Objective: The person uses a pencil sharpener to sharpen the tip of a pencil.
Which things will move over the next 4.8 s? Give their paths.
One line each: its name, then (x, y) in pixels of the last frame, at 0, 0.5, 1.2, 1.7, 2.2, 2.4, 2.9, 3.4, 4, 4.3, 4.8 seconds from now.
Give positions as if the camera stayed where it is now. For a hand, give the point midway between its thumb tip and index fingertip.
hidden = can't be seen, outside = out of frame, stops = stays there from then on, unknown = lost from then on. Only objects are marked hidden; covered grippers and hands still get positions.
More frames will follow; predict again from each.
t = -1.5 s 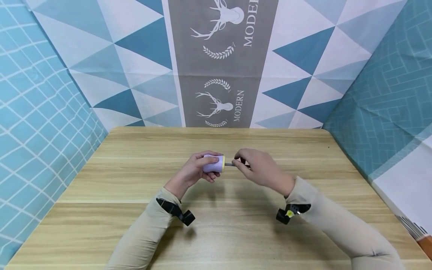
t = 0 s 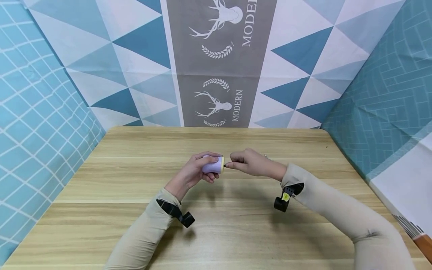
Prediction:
right hand: (229, 168) (229, 169) (232, 159) (230, 165) (228, 165) (227, 167) (230, 164) (234, 168) (228, 166) (232, 162) (230, 166)

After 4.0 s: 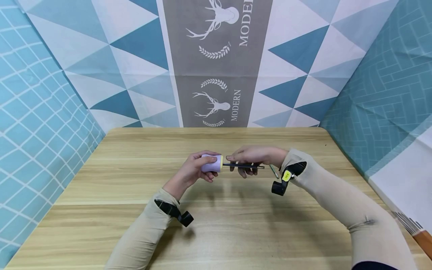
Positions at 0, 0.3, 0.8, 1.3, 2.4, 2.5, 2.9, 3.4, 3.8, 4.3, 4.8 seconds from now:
black striped pencil: (242, 166) (239, 164) (238, 162) (238, 160) (235, 158) (236, 158) (240, 163) stops

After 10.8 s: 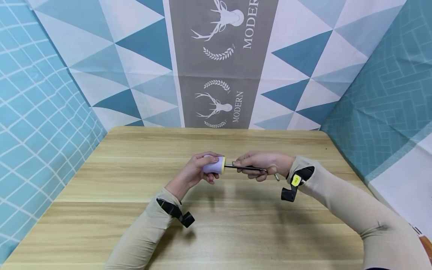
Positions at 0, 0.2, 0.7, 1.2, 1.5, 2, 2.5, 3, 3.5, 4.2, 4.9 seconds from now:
right hand: (233, 169) (231, 167) (232, 161) (230, 164) (230, 166) (230, 169) (233, 168) (231, 169) (235, 155) (231, 165) (232, 168)

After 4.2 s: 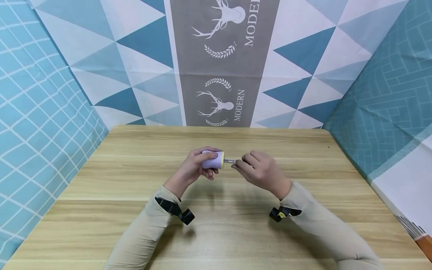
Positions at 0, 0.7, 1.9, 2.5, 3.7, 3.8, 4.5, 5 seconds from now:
right hand: (232, 164) (233, 167) (235, 168) (238, 156) (234, 166) (234, 167) (234, 168) (239, 168)

